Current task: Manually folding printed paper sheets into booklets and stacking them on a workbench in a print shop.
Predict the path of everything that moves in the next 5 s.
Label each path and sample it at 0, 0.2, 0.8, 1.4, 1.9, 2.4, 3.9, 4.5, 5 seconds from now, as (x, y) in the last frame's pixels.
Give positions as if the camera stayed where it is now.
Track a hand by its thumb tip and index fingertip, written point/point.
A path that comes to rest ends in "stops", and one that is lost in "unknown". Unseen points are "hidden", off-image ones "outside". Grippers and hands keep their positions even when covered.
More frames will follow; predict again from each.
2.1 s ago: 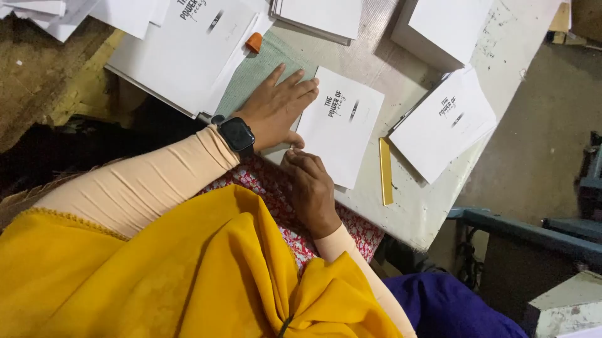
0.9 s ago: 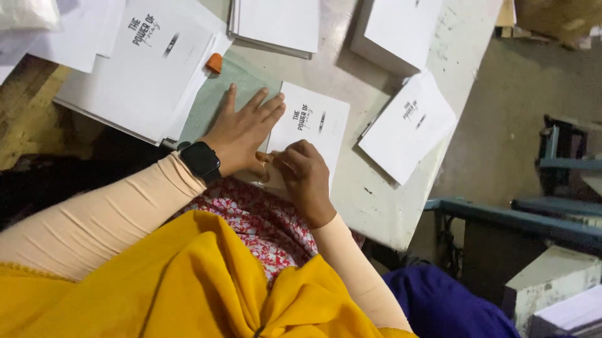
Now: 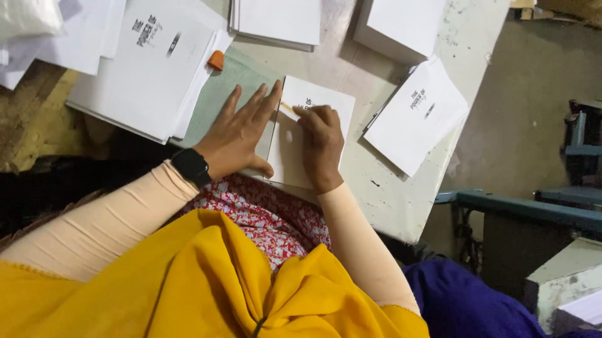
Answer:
yellow ruler: (309, 120) (306, 143) (328, 205) (390, 186) (459, 175) (384, 189) (361, 181) stops
white printed booklet: (311, 134) (313, 132) (311, 131) (334, 142) (415, 131) (418, 124) stops
white printed booklet: (277, 19) (277, 19) (277, 19) (277, 19) (277, 19) outside (308, 123) (304, 119) (304, 115)
left hand: (274, 180)/(283, 85) (271, 177)/(289, 106) (283, 143)/(285, 115) (314, 145)/(309, 132) (305, 52)/(301, 27) (298, 25)/(291, 27) (285, 172)/(295, 151) (283, 174)/(284, 163) (272, 181)/(274, 171)
right hand: (303, 116)/(295, 110) (292, 134)/(277, 132) (308, 197)/(301, 194) (349, 181)/(378, 165) (425, 164)/(456, 163) (358, 172)/(374, 156) (318, 157)/(337, 148) (275, 153)/(268, 131) (278, 143)/(268, 121)

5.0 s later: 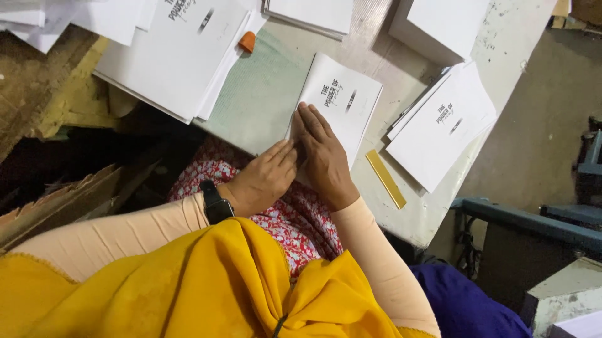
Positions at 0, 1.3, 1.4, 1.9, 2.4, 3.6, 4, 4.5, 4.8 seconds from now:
yellow ruler: (386, 178) (386, 178) (386, 178) (386, 178) (381, 177) (339, 64) (329, 120) (302, 181) (375, 175)
white printed booklet: (335, 111) (332, 117) (332, 115) (333, 118) (330, 118) (323, 113) (328, 117) stops
left hand: (293, 174)/(296, 163) (297, 82)/(316, 70) (303, 89)/(317, 67) (305, 130)/(318, 64) (282, 157)/(317, 66) (281, 156)/(319, 55) (285, 159)/(316, 79) (281, 140)/(319, 85) (288, 136)/(310, 98)
right hand: (304, 137)/(297, 113) (308, 104)/(298, 99) (304, 113)/(298, 111) (280, 163)/(276, 155) (379, 175)/(381, 163) (329, 58)/(335, 64) (314, 110)/(309, 104) (281, 189)/(280, 182) (384, 175)/(379, 176)

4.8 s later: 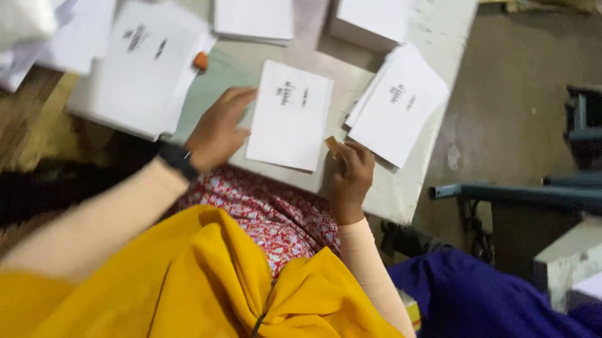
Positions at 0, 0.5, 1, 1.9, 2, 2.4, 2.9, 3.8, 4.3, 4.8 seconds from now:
yellow ruler: (340, 158) (350, 165) stops
white printed booklet: (290, 115) (298, 110) (397, 114) (401, 107) stops
white printed booklet: (254, 17) (254, 17) (254, 17) (273, 104) (273, 109) (273, 114) (273, 113) (272, 113) (267, 110) (270, 107)
left hand: (248, 130)/(260, 92) (272, 118)/(271, 117) (275, 52)/(269, 20) (280, 147)/(283, 145) (283, 168)/(279, 160) (253, 163)/(262, 152) (261, 158)/(264, 134) (255, 160)/(261, 136) (247, 163)/(249, 151) (246, 169)/(247, 155)
right hand: (342, 151)/(337, 152) (327, 156)/(351, 135) (401, 149)/(446, 143) (313, 119)/(317, 112) (292, 137)/(314, 111) (289, 140)/(308, 122) (287, 139)/(305, 122) (286, 141)/(307, 121) (240, 137)/(228, 120) (238, 122)/(229, 106)

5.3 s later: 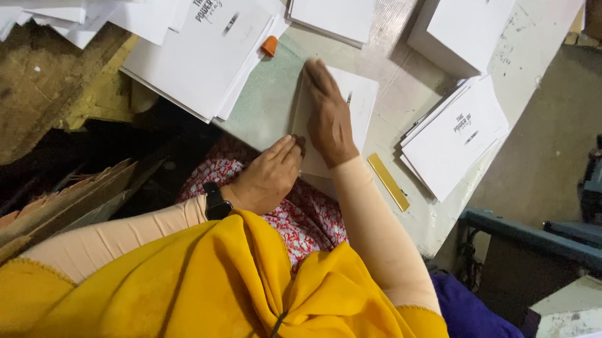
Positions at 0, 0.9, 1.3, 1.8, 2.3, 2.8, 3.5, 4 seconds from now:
yellow ruler: (388, 182) (388, 182) (388, 182) (378, 170) (316, 132) (330, 63) (332, 127) (327, 179)
left hand: (292, 177)/(302, 155) (298, 147)/(310, 92) (293, 165)/(311, 85) (291, 168)/(308, 90) (289, 162)/(305, 75) (290, 168)/(298, 72) (299, 113)/(321, 82) (310, 169)/(320, 88)
right hand: (320, 93)/(305, 67) (285, 172)/(284, 167) (311, 191)/(306, 192) (376, 172)/(380, 168) (302, 124)/(308, 128) (329, 54)/(332, 57) (318, 122)/(311, 124) (307, 185)/(302, 186)

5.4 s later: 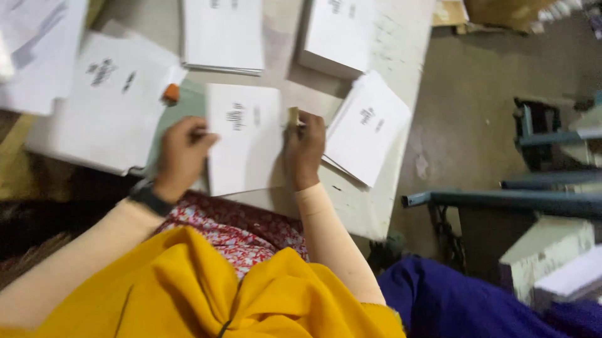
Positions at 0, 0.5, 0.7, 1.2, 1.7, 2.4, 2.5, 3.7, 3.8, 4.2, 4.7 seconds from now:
white printed booklet: (245, 139) (311, 122) (364, 137) (364, 133) stops
white printed booklet: (224, 30) (224, 30) (224, 30) (220, 21) (246, 139) (232, 141) stops
left hand: (217, 137)/(209, 123) (237, 97)/(235, 77) (234, 78)/(228, 46) (216, 71)/(214, 65) (250, 188)/(246, 180) (232, 189)/(235, 167) (234, 189)/(235, 166) (232, 190)/(228, 161) (231, 189)/(231, 163) (230, 190)/(232, 165) (231, 193)/(234, 172)
right hand: (293, 126)/(298, 114) (338, 150)/(354, 135) (381, 162)/(401, 154) (368, 163)/(380, 152) (276, 149)/(288, 138) (259, 162)/(275, 143) (257, 161)/(273, 143) (262, 158)/(274, 146) stops

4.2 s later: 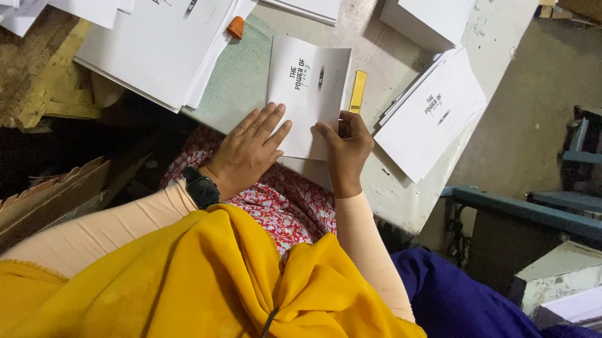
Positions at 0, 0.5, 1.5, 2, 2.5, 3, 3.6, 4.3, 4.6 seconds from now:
yellow ruler: (357, 99) (357, 99) (357, 99) (357, 99) (357, 99) (357, 99) (357, 99) (355, 97) (374, 93)
white printed booklet: (307, 97) (307, 96) (300, 91) (304, 78) (304, 84) (309, 91) (307, 96) (309, 91) (302, 90)
left hand: (283, 150)/(291, 123) (284, 154)/(292, 132) (283, 157)/(276, 146) (278, 143)/(288, 132) (256, 64)/(280, 48) (282, 112)/(281, 53) (279, 132)/(281, 50) (276, 144)/(280, 50) (273, 144)/(277, 53)
right hand: (320, 124)/(335, 113) (321, 124)/(337, 112) (290, 90)/(266, 63) (287, 73)/(270, 63) (283, 80)/(269, 66) (270, 145)/(266, 129) (264, 170)/(258, 160) (356, 106)/(368, 92) (370, 108)/(367, 89)

